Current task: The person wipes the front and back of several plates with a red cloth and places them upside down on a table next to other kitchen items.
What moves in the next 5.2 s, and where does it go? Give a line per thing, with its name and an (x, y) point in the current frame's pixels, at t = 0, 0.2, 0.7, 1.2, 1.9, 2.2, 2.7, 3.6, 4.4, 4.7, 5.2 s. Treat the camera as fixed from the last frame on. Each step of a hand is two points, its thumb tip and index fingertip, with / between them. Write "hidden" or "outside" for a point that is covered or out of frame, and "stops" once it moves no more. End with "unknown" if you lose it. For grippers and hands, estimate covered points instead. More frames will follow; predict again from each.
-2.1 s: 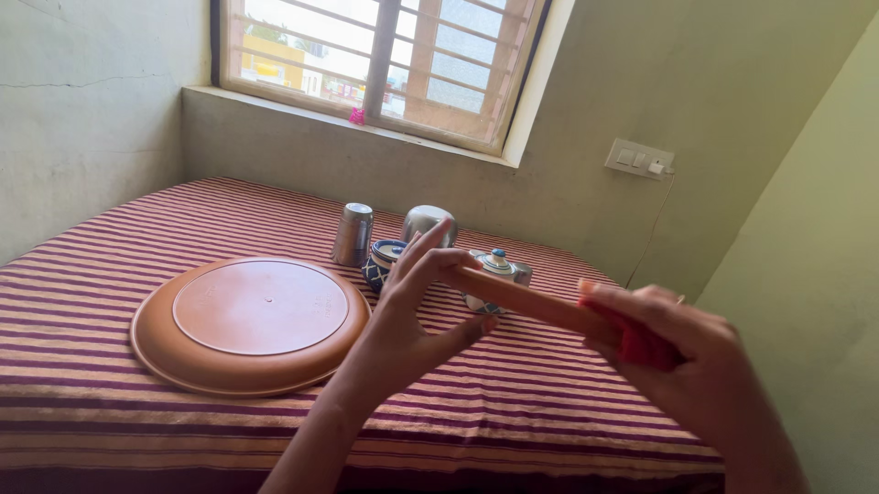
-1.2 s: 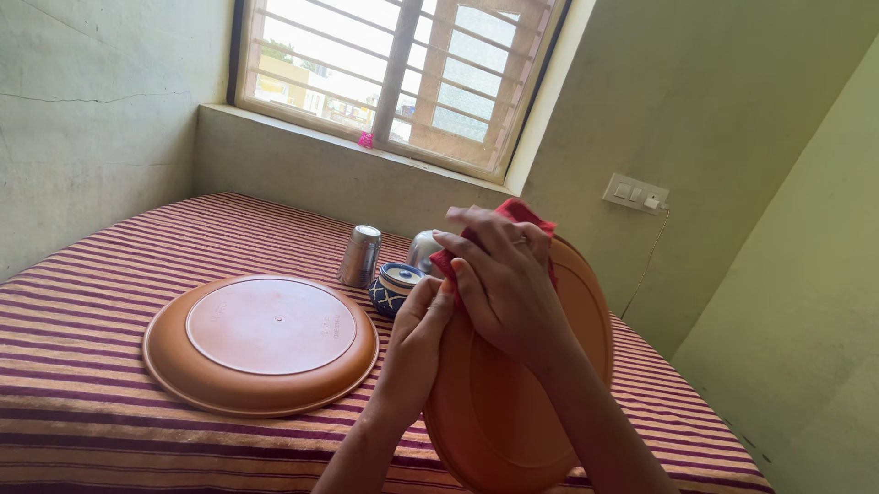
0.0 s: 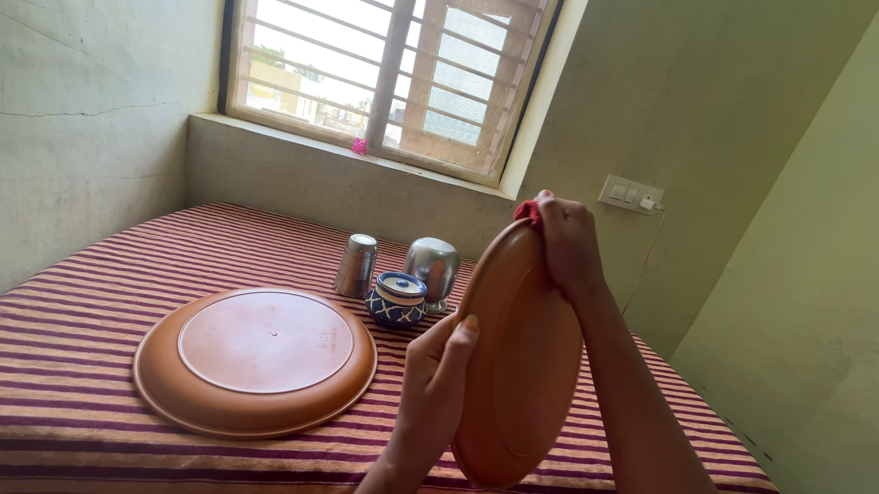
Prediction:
red cloth: (529, 214) (461, 243) (533, 249) (460, 281) (639, 398) (671, 415) (703, 417) outside outside outside outside
orange-brown plate: (516, 354) (513, 374) (477, 332) (455, 326) (536, 376) (584, 399) (611, 405) (645, 414) stops
left hand: (469, 316)/(484, 350) (460, 307)/(478, 333) (385, 279)/(422, 304) (360, 298)/(402, 286) (432, 342)/(445, 343) (504, 356)/(494, 343) (554, 380)/(540, 345) outside outside outside outside
right hand: (545, 189)/(528, 222) (482, 219)/(476, 243) (547, 237)/(533, 232) (425, 298)/(432, 253) (637, 356)/(622, 366) (674, 392)/(664, 391) (713, 397)/(710, 395) outside outside outside outside

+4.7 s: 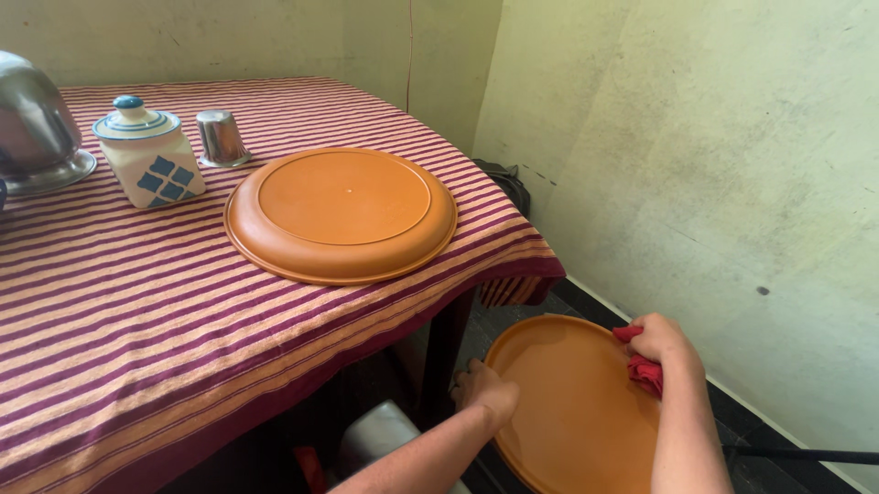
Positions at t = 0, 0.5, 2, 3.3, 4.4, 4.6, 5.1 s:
red cloth: (641, 361) (695, 334) outside (127, 89) outside outside outside
orange-brown plate: (577, 408) (604, 375) (3, 239) outside outside outside outside
left hand: (509, 390)/(473, 366) (530, 354)/(524, 346) outside/(39, 222) outside outside outside outside
right hand: (630, 347)/(631, 331) (664, 298)/(663, 290) (32, 260)/(7, 160) (122, 25)/(162, 35) outside outside outside

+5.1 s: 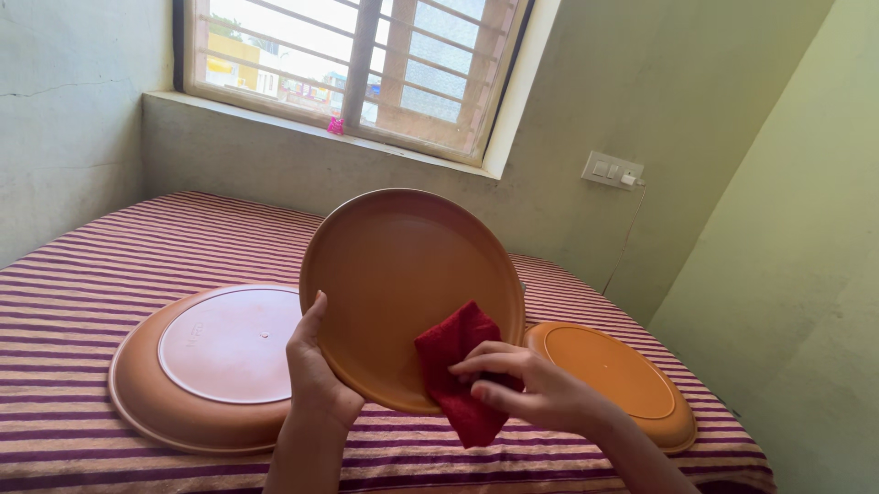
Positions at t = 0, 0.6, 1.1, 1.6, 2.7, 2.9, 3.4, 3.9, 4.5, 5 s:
red cloth: (463, 368) (483, 354) (468, 370) (479, 367) (462, 395) (462, 379) (470, 415) (446, 384) (443, 379) (447, 267)
orange-brown plate: (412, 301) (440, 315) (454, 322) (455, 317) (419, 346) (428, 335) (427, 361) (441, 329) (439, 321) (501, 365)
left hand: (318, 296)/(347, 287) (357, 325)/(378, 311) (366, 325)/(387, 309) (373, 313)/(395, 304) (319, 301)/(351, 297) (341, 310)/(368, 302) (325, 307)/(361, 303) (354, 310)/(379, 299) (346, 299)/(372, 293) (421, 314)/(447, 303)
right hand: (481, 374)/(455, 384) (445, 404)/(435, 379) (459, 413)/(470, 402) (457, 417)/(479, 407) (458, 448)/(472, 441) (447, 435)/(462, 420) (461, 472)/(473, 468) (430, 432)/(443, 420) (410, 442)/(427, 422) (440, 258)/(450, 258)

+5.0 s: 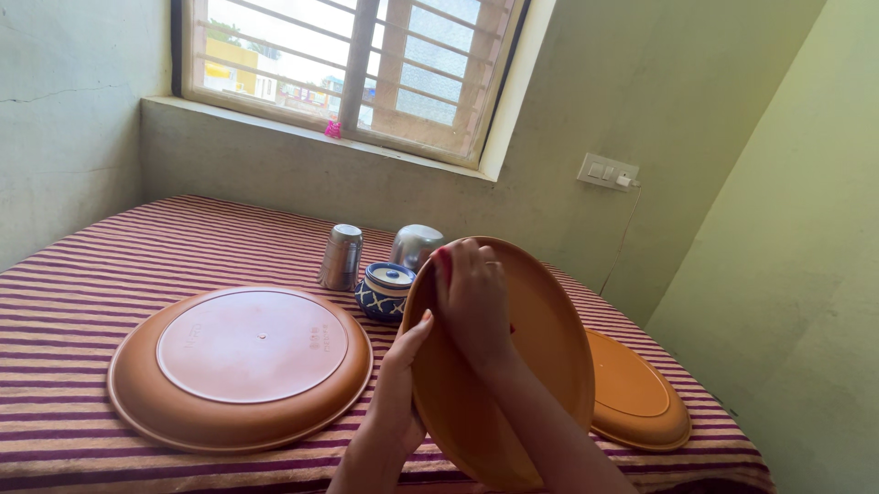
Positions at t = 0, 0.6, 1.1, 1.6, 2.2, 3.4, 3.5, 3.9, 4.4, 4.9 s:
red cloth: (444, 266) (422, 284) (485, 258) (423, 321) (490, 385) (439, 238) (454, 228) (522, 207) (443, 251) (517, 194)
orange-brown plate: (499, 364) (471, 333) (438, 324) (444, 322) (429, 323) (501, 336) (500, 336) (471, 320) (479, 331) (500, 323)
left hand: (419, 313)/(445, 302) (372, 297)/(405, 285) (357, 296)/(386, 284) (362, 302)/(387, 283) (333, 301)/(338, 275) (441, 311)/(438, 290) (453, 311)/(447, 298) (432, 299)/(427, 294) (447, 308)/(443, 296) (479, 336)/(483, 329)
right hand: (437, 257)/(447, 258) (396, 353)/(374, 315) (478, 285)/(487, 256) (418, 342)/(426, 309) (487, 399)/(486, 361) (432, 282)/(406, 253) (455, 250)/(434, 233) (536, 210)/(524, 188) (452, 227)/(438, 208) (538, 163)/(526, 187)

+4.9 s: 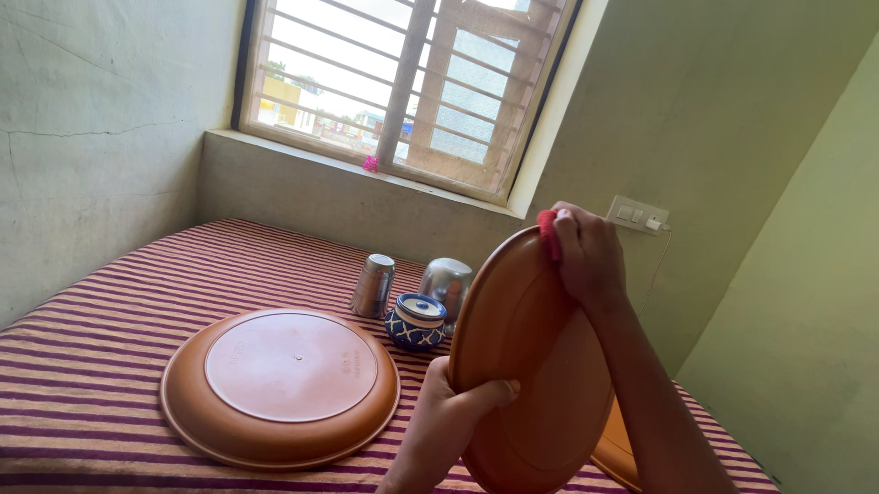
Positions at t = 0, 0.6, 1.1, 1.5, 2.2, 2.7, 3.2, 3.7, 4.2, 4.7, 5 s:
red cloth: (549, 236) (488, 264) (457, 286) (539, 257) (469, 260) (466, 236) (416, 208) (391, 250) (399, 238) (430, 221) (484, 229)
orange-brown plate: (530, 364) (513, 380) (517, 393) (491, 351) (438, 336) (361, 197) (345, 194) (324, 246) (313, 255) stops
left hand: (508, 375)/(513, 369) (499, 361)/(503, 361) (486, 356)/(494, 357) (394, 314)/(430, 341) (338, 303)/(390, 296) (244, 161)/(281, 163) (293, 166)/(284, 175) (282, 224)/(265, 224) (305, 255)/(282, 247) (336, 320)/(316, 309) (312, 315)/(293, 306)
right hand: (571, 208)/(558, 229) (504, 247)/(495, 252) (465, 256)/(468, 270) (556, 236)/(538, 248) (466, 256)/(479, 223) (463, 200)/(466, 202) (411, 186)/(408, 194) (379, 231)/(379, 237) (393, 225)/(395, 224) (420, 204)/(422, 205) (473, 213)/(474, 211)

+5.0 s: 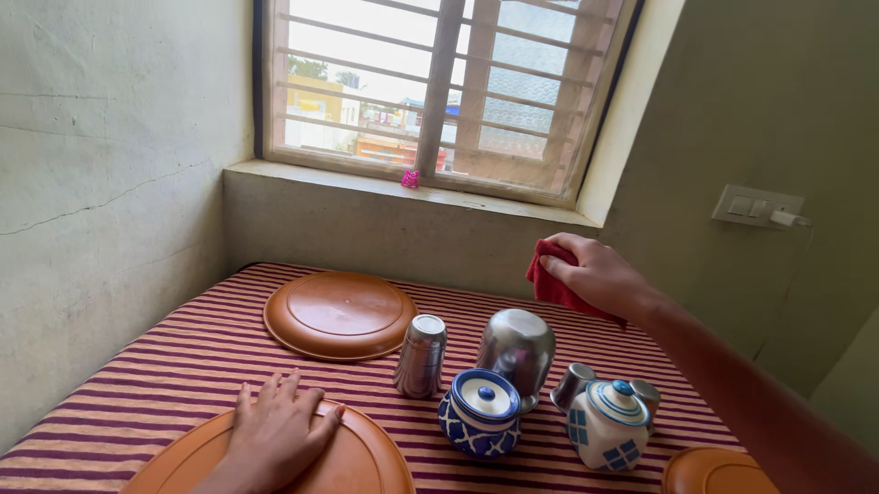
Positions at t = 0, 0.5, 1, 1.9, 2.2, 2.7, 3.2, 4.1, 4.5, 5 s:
red cloth: (560, 281) (805, 373) outside outside outside hidden hidden outside outside outside
left hand: (336, 413)/(315, 394) (497, 361)/(487, 368) outside outside outside outside unknown
right hand: (542, 261)/(541, 253) (796, 327)/(762, 322) outside outside outside outside unknown

